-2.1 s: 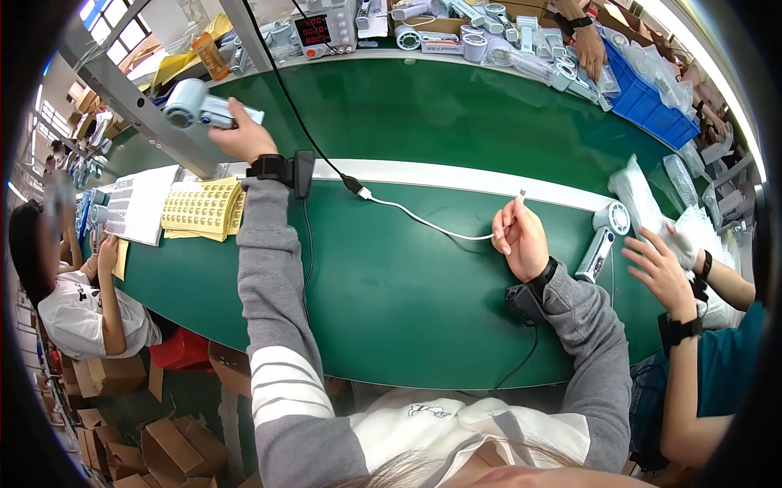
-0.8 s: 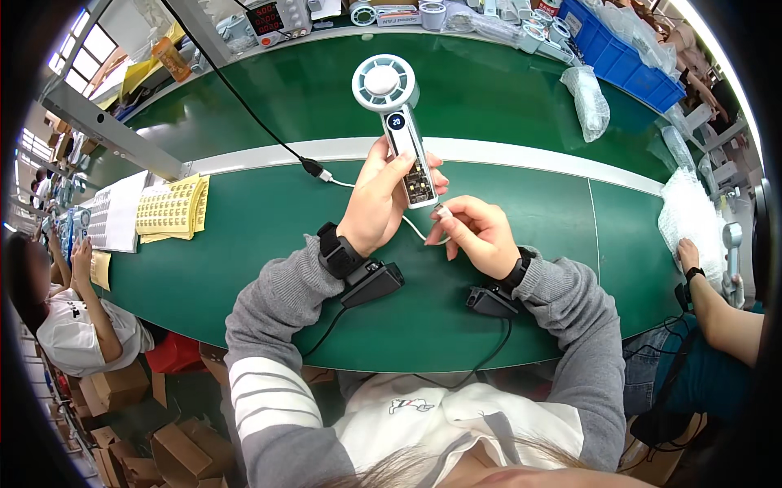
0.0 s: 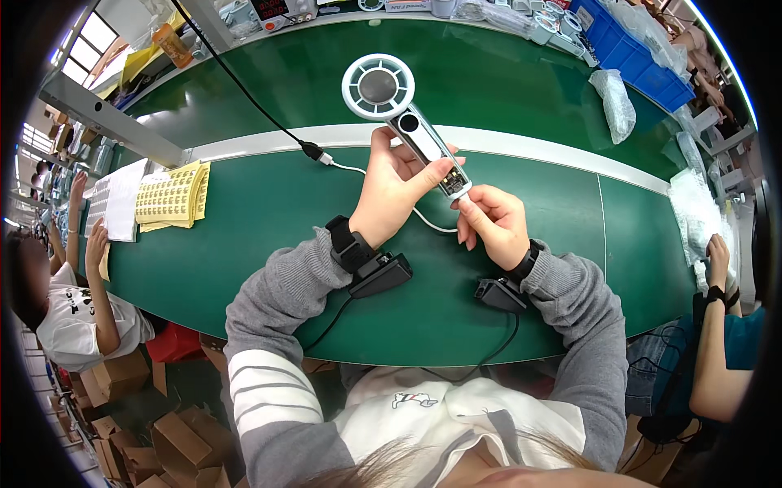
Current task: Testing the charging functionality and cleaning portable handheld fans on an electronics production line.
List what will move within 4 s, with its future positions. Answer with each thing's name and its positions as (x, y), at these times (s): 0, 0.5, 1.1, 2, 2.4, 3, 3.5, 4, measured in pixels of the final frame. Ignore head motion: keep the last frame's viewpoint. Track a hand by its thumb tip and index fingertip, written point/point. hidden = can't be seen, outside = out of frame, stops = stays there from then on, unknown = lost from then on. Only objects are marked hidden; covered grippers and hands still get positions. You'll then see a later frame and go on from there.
light blue handheld fan: (407, 122) (405, 125) hidden (359, 123) (588, 205) (600, 209) stops
white charging cable: (419, 215) (414, 212) (396, 194) (406, 237) (419, 316) (403, 252) (368, 187) (343, 180)
right hand: (463, 200)/(453, 206) (458, 200)/(451, 204) (442, 207)/(437, 210) (416, 285)/(414, 282) (430, 369)/(430, 356) (429, 334)/(426, 326) (421, 206)/(416, 216) (383, 188)/(381, 199)

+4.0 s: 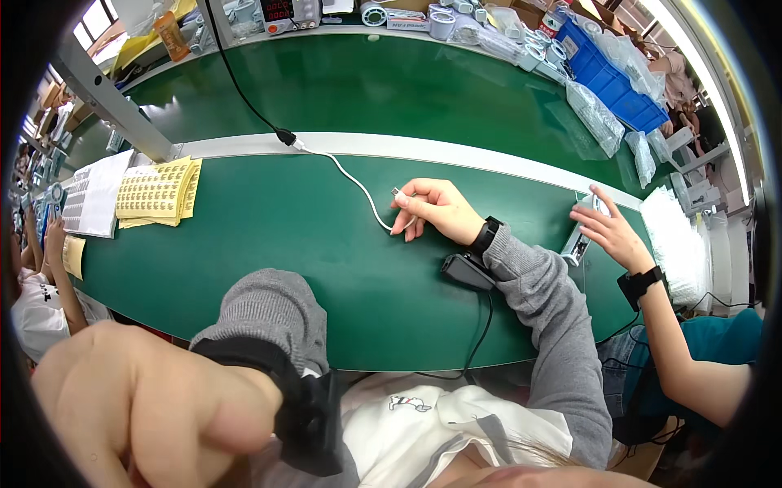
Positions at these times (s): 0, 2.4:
white charging cable: (362, 187) (330, 174)
right hand: (403, 198)/(396, 209) (355, 182)/(351, 193)

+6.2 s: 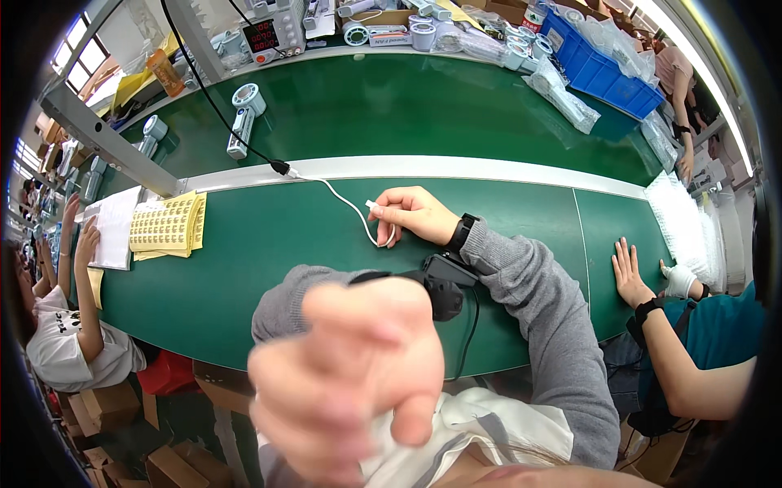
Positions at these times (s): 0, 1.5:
left hand: (425, 453)/outside (459, 156)/(485, 107)

